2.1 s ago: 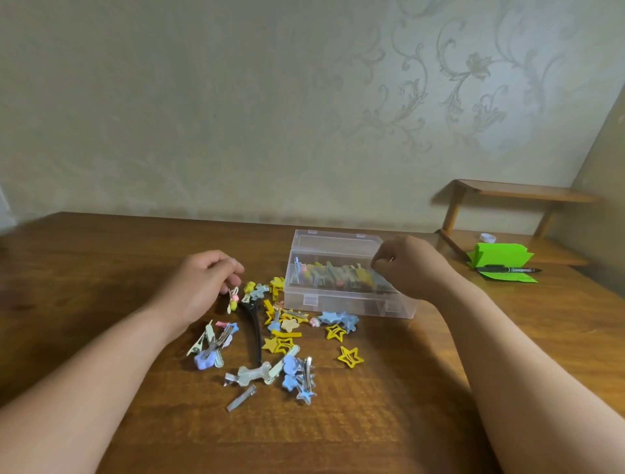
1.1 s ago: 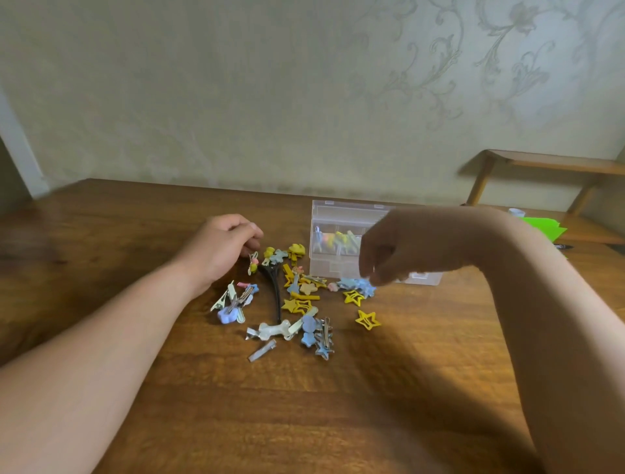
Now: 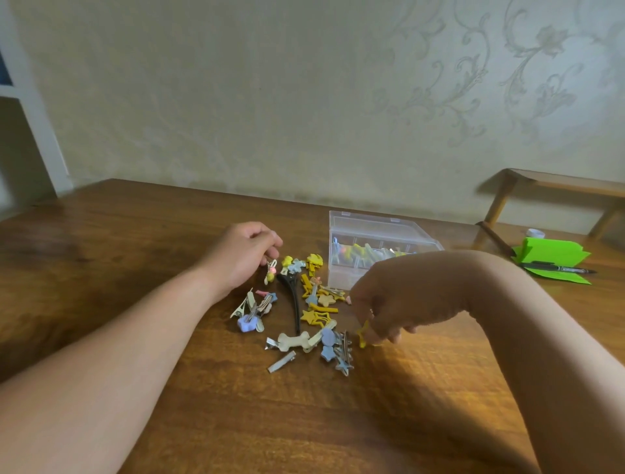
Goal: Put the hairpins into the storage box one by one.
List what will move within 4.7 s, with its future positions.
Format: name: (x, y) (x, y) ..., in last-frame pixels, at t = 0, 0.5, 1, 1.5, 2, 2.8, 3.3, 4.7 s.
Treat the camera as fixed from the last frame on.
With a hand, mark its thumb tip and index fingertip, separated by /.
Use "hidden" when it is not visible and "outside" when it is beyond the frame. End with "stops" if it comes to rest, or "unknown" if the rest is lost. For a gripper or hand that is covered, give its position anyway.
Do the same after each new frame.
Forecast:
yellow outline star clip: (363, 335) (424, 241) hidden hidden hidden hidden hidden hidden
yellow outline star clip: (371, 312) (371, 312) (371, 312) (371, 312) (371, 312) (365, 277) (361, 256) hidden
right hand: (370, 336)/(372, 333) (432, 240)/(436, 248) (437, 235)/(433, 242) (399, 236)/(400, 241) (379, 310)/(384, 313) (356, 319)/(380, 316) (375, 259)/(380, 277) (373, 249)/(371, 255)

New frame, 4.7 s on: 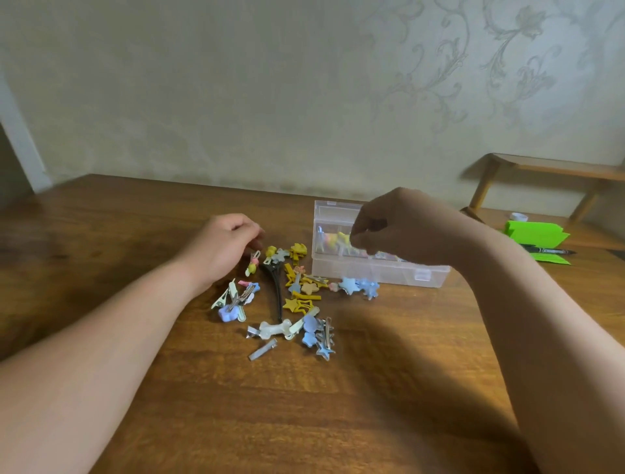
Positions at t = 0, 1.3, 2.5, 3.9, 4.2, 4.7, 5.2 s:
silvery blue star clip: (325, 339) (333, 355) (338, 225) (324, 267) (324, 267) (324, 267) hidden
blue star hair clip: (370, 288) (370, 288) (370, 288) (367, 294) (357, 286) (341, 273) (326, 261)
blue snap clip: hidden hidden hidden (363, 294) (368, 296) (384, 301) (384, 301)
right hand: (354, 236)/(352, 241) (342, 337)/(338, 330) (337, 228)/(345, 222) (366, 303)/(363, 288) (378, 299)/(392, 304) (347, 231)/(351, 236) (332, 233)/(335, 252)

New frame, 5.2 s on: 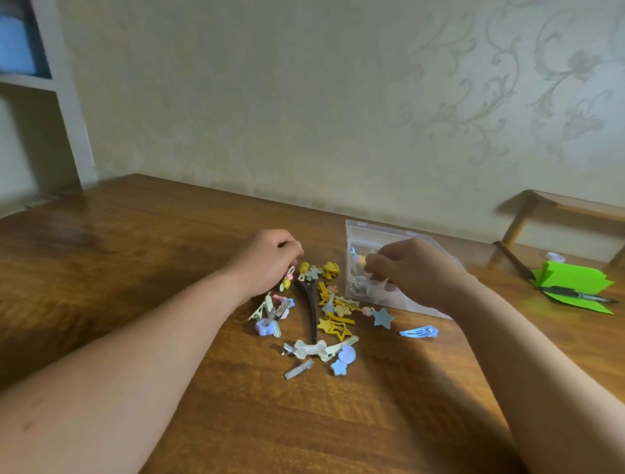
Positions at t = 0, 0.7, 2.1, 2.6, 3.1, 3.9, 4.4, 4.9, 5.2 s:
blue snap clip: (419, 332) (419, 332) (360, 272) (361, 284) (361, 284) hidden hidden hidden hidden
light blue solid star clip: (383, 318) (383, 318) (383, 318) (383, 318) (383, 340) hidden hidden hidden hidden
small pink hair clip: (367, 311) (367, 311) (367, 311) (367, 311) (367, 311) (367, 311) (367, 311) (368, 322) (369, 329)
right hand: (370, 256)/(370, 276) (410, 311)/(411, 317) (366, 259)/(374, 276) (382, 309)/(375, 306) (376, 339)/(383, 328) (389, 275)/(389, 280) (377, 263)/(375, 269) (379, 303)/(389, 314) (383, 323)/(404, 332)

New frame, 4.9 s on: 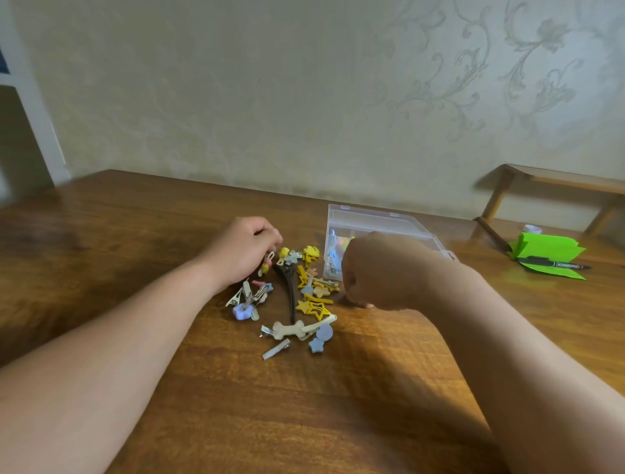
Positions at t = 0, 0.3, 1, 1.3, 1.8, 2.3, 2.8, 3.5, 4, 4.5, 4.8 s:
small pink hair clip: (346, 301) (347, 308) (352, 290) (355, 283) (358, 273) (358, 273) (358, 273) (358, 273) hidden hidden hidden
yellow bar clip: (319, 299) (319, 299) (319, 299) (319, 299) (319, 299) (348, 276) (376, 253) (373, 276) stops
right hand: (356, 282)/(366, 292) (361, 301)/(380, 307) (378, 250)/(375, 258) (367, 252)/(367, 257) (339, 244)/(335, 251) (308, 286)/(304, 288) (382, 235)/(378, 240) (369, 239)/(371, 250) (310, 299)/(313, 295) (316, 301)/(338, 304) (328, 309)/(334, 299)

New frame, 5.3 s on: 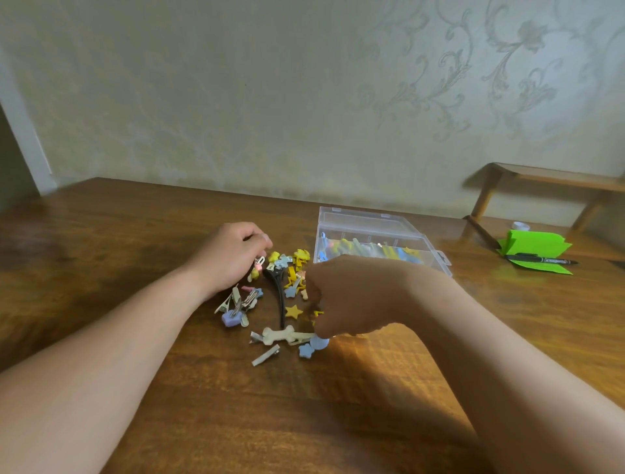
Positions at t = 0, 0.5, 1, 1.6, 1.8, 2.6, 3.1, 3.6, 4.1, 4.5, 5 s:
cream flower clip: (309, 294) (309, 294) (309, 294) (309, 294) (308, 292) (365, 248) (366, 277) hidden hidden hidden hidden
right hand: (318, 320)/(327, 305) (386, 214)/(386, 218) (422, 230)/(414, 237) (312, 263)/(306, 265) (303, 293)/(293, 285) (377, 243)/(371, 247) (360, 249)/(356, 258) (306, 262)/(293, 265) (292, 301)/(284, 301) (292, 304)/(285, 294) (395, 212)/(393, 210)

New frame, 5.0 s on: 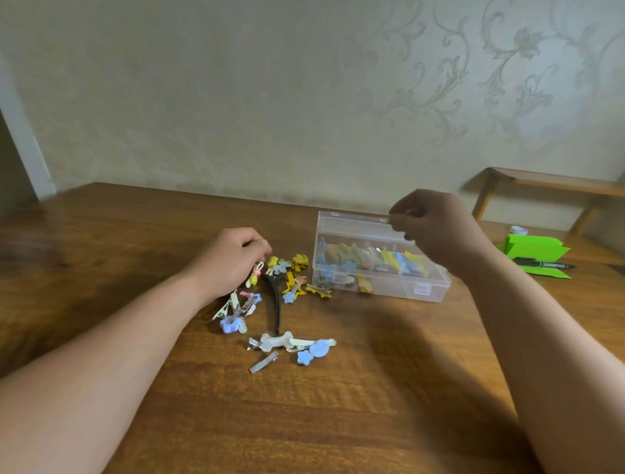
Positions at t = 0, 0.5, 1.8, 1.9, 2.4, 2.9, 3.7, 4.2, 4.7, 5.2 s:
blue flower alligator clip: (291, 295) (291, 295) hidden hidden hidden (295, 307) (355, 225) (311, 303) stops
yellow hair clip: (290, 281) (290, 281) hidden hidden hidden hidden hidden (303, 272) (372, 244) (368, 268)
left hand: (263, 242)/(273, 254) (262, 242)/(274, 251) (263, 243)/(273, 254) (264, 243)/(274, 253) (260, 232)/(272, 238) (261, 230)/(274, 236) (264, 236)/(278, 244) stops
right hand: (394, 217)/(391, 215) (350, 257)/(348, 260) (287, 291)/(286, 288) (286, 291)/(288, 290) (282, 304)/(282, 294) (295, 303)/(284, 292) (357, 225)/(359, 228) (325, 273)/(305, 263) (384, 243)/(375, 243) (378, 263)/(375, 261)

